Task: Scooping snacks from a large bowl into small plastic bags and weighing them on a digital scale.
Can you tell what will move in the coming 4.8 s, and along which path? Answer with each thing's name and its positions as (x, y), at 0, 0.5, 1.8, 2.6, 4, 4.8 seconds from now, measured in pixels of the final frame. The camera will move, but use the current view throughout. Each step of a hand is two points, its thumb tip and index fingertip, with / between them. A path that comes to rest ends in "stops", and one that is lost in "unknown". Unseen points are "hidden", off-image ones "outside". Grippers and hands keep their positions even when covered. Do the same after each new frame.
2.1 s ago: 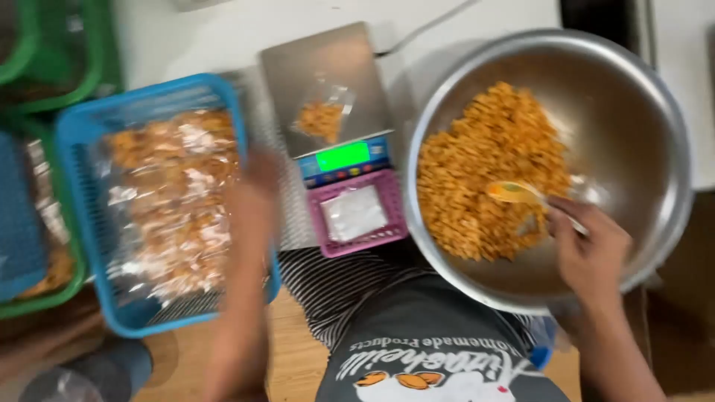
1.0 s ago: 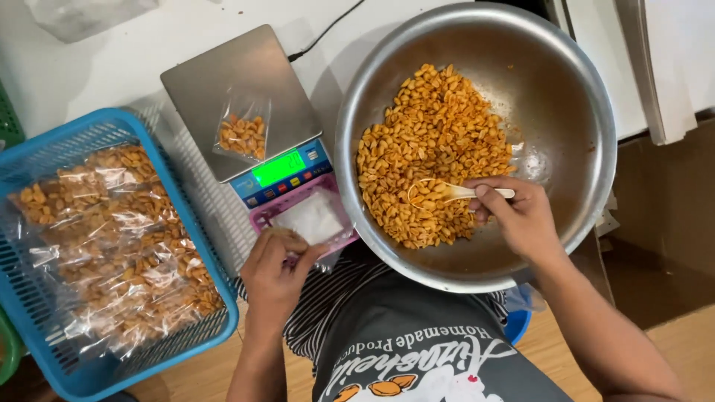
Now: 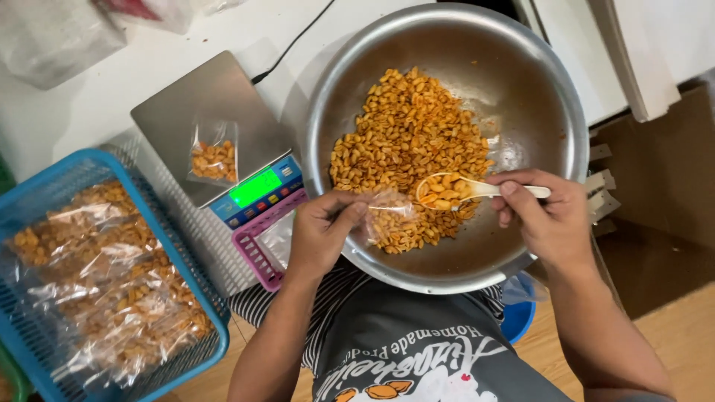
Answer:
white plastic spoon: (471, 190) (471, 193) (450, 170) (470, 167) hidden hidden
small clear snack bag: (213, 155) (213, 155) (213, 155) (200, 149) (394, 224) (403, 250)
small clear snack bag: (387, 218) (388, 215) (372, 215) (238, 144) (208, 161) (208, 161)
left hand: (363, 205)/(369, 204) (378, 219)/(373, 209) (378, 239)/(372, 202) (218, 112)/(231, 133) (411, 233)/(408, 192) (396, 219)/(413, 227)
right hand: (502, 185)/(491, 180) (501, 185)/(488, 182) (475, 165)/(465, 164) (502, 169)/(495, 164) (437, 236)/(417, 229) (431, 232)/(414, 215)

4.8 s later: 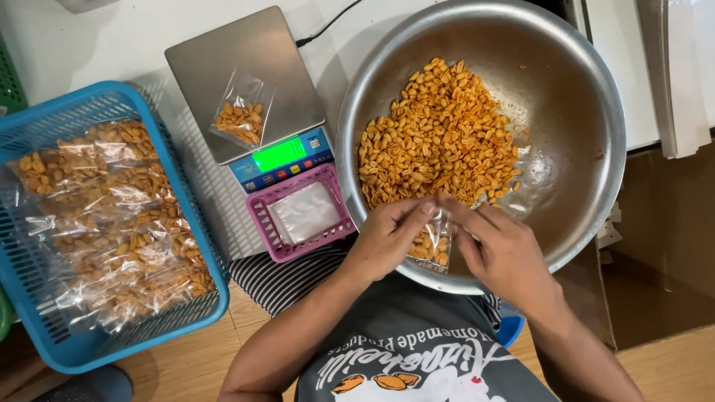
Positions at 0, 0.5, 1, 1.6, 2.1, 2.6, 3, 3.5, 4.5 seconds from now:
white plastic spoon: hidden (463, 195) (480, 199) (469, 190) (457, 200) (495, 208) (481, 209) (523, 180) (430, 175)
small clear snack bag: (430, 239) (42, 218) (34, 166) hidden hidden hidden hidden hidden hidden
small clear snack bag: (240, 114) (240, 114) (240, 114) (240, 114) (240, 114) (240, 114) (240, 114) (240, 114) (301, 200)
small clear snack bag: hidden hidden hidden hidden (318, 218) (411, 220) (447, 208) (405, 201) (233, 115)
left hand: (428, 207)/(441, 218) (66, 228)/(77, 219) (65, 150)/(24, 149) (319, 209)/(307, 214) (312, 226)/(310, 221) (400, 209)/(396, 209) (439, 223)/(438, 200) (398, 193)/(411, 187) (310, 226)/(239, 168)
right hand: (456, 228)/(442, 207) (481, 194)/(477, 176) (504, 198)/(497, 187) (482, 192)/(477, 188) (472, 201)/(462, 194) (524, 209)/(512, 200) (501, 224)/(492, 221) (565, 201)/(554, 198) (444, 177)/(438, 175)

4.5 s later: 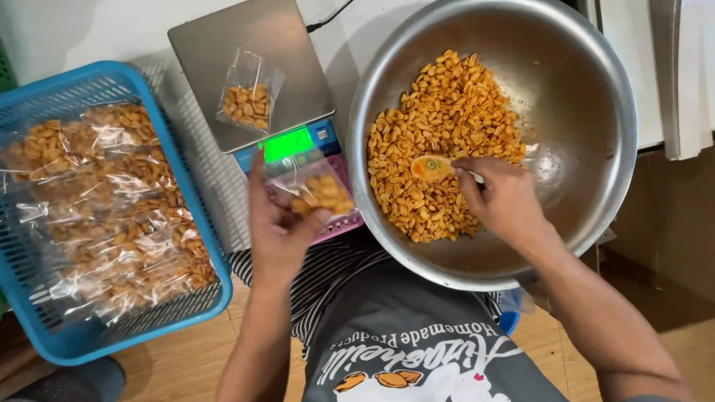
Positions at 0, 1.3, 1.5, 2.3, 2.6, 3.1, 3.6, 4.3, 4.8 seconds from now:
white plastic spoon: (445, 168) (544, 156) (543, 166) (452, 213) hidden hidden hidden (460, 205) (423, 158)
small clear snack bag: (315, 190) (441, 213) (327, 143) (246, 103) (246, 103) (246, 103) (246, 103) (251, 110) (299, 198)
small clear snack bag: (248, 97) (248, 97) (248, 97) (398, 183) (435, 210) (442, 216) (437, 236) (247, 57) (243, 113)
left hand: (325, 216)/(253, 154) (447, 220)/(450, 178) (336, 146)/(316, 127) (414, 208)/(378, 124) (451, 221)/(456, 174) (450, 212)/(456, 189) (445, 199)/(453, 214) (257, 63)/(231, 41) (308, 219)/(220, 157)
right hand: (460, 170)/(453, 168) (590, 182)/(575, 177) (582, 186)/(576, 180) (469, 228)/(456, 214) (478, 234)/(457, 221) (471, 231)/(454, 220) (465, 230)/(454, 206) (483, 208)/(473, 198) (435, 157)/(429, 158)

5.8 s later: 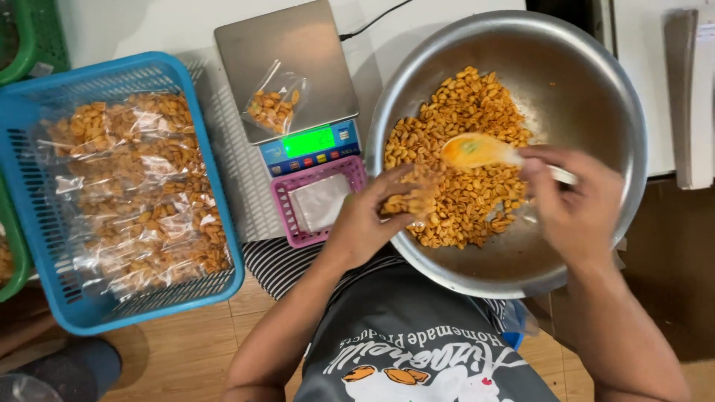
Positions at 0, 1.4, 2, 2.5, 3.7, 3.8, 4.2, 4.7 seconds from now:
white plastic spoon: (500, 155) (449, 190) hidden hidden (468, 211) (472, 210) (481, 215) (497, 200)
small clear snack bag: (411, 195) hidden (267, 103) (267, 103) (267, 103) (249, 50) (175, 84) (97, 120)
small clear snack bag: (275, 104) (276, 117) (426, 212) (442, 219) (279, 74) (267, 104) stops
left hand: (415, 220)/(411, 165) (303, 135)/(229, 68) (439, 218)/(438, 178) (446, 217)/(451, 198) (298, 63)/(283, 61) (286, 50)/(270, 33) (30, 116)/(47, 115) (115, 106)/(84, 100)
right hand: (529, 158)/(522, 152) (473, 199)/(464, 185) (461, 233)/(447, 221) (466, 223)/(458, 210) (491, 211)/(484, 196) (495, 211)/(493, 194) (496, 211)/(497, 197) (515, 204)/(515, 201)

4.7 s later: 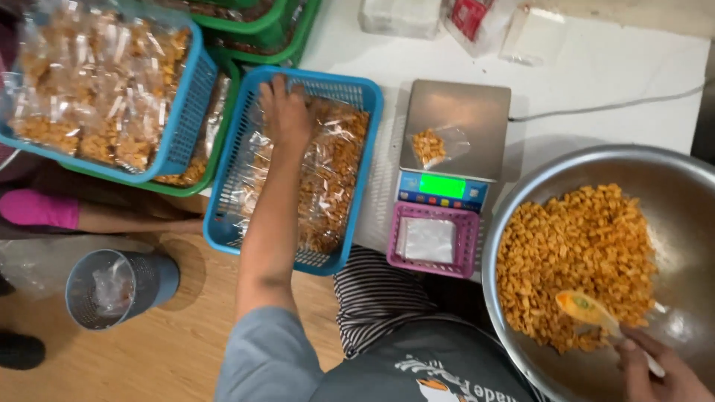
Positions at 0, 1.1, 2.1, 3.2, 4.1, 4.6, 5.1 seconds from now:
white plastic spoon: (603, 320) (561, 301) (626, 324) (659, 315) (649, 301) (653, 311) (608, 312)
small clear snack bag: (437, 146) (437, 146) (437, 146) (437, 146) (437, 146) (437, 146) (417, 103)
small clear snack bag: hidden (455, 251) (542, 279) (573, 289) (551, 291) (465, 198) (438, 146)
left hand: (316, 103)/(300, 91) (434, 249)/(442, 237) (523, 271)/(529, 267) (557, 315)/(568, 286) (541, 311)/(558, 274) (473, 194)/(473, 165) (420, 94)/(425, 88)
right hand: (625, 332)/(622, 331) (591, 314)/(582, 303) (668, 335)/(653, 327) (700, 374)/(671, 362) (691, 348)/(667, 352) (696, 344)/(691, 335) (642, 331)/(641, 323)

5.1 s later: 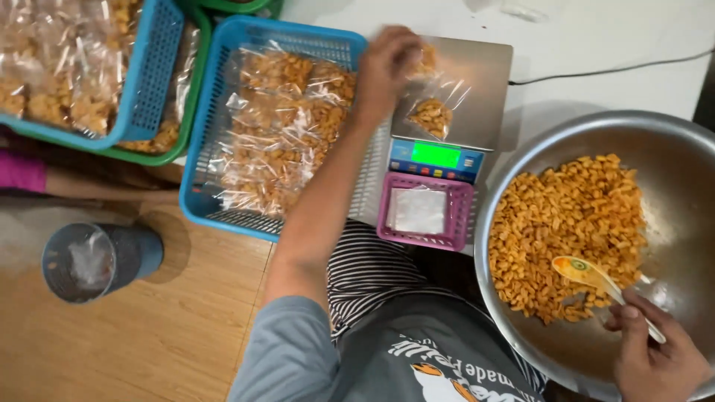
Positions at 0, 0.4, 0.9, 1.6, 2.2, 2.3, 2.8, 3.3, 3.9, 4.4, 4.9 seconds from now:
white plastic spoon: (601, 283) (583, 276) (588, 283) (534, 273) (599, 300) (606, 304) (627, 299) (667, 291) (625, 284) (548, 231) (578, 249)
small clear snack bag: (416, 60) (289, 58) hidden hidden hidden hidden hidden hidden hidden hidden hidden
small clear snack bag: (435, 112) (435, 112) (435, 112) (435, 112) (435, 112) (435, 112) (435, 112) (435, 112) (419, 111) (410, 93) (484, 215)
small clear snack bag: hidden hidden hidden (398, 227) (521, 243) (538, 256) (541, 262) (552, 263) (437, 111) (445, 110) (445, 110)
left hand: (418, 51)/(423, 44) (285, 53)/(282, 32) (363, 115)/(368, 100) (427, 228)/(401, 226) (526, 234)/(539, 237) (532, 232)/(543, 238) (538, 255)/(540, 248) (559, 291)/(568, 263) (451, 84)/(429, 102) (417, 112)/(394, 62) (484, 234)/(483, 156)
right hand: (634, 301)/(632, 293) (610, 296)/(609, 285) (611, 303)/(606, 294) (544, 277)/(534, 270) (635, 315)/(623, 305) (644, 321)/(632, 312) (667, 312)/(652, 302) (698, 360)/(691, 336) (656, 309)/(654, 302) (564, 240)/(553, 234) (603, 261)/(593, 253)

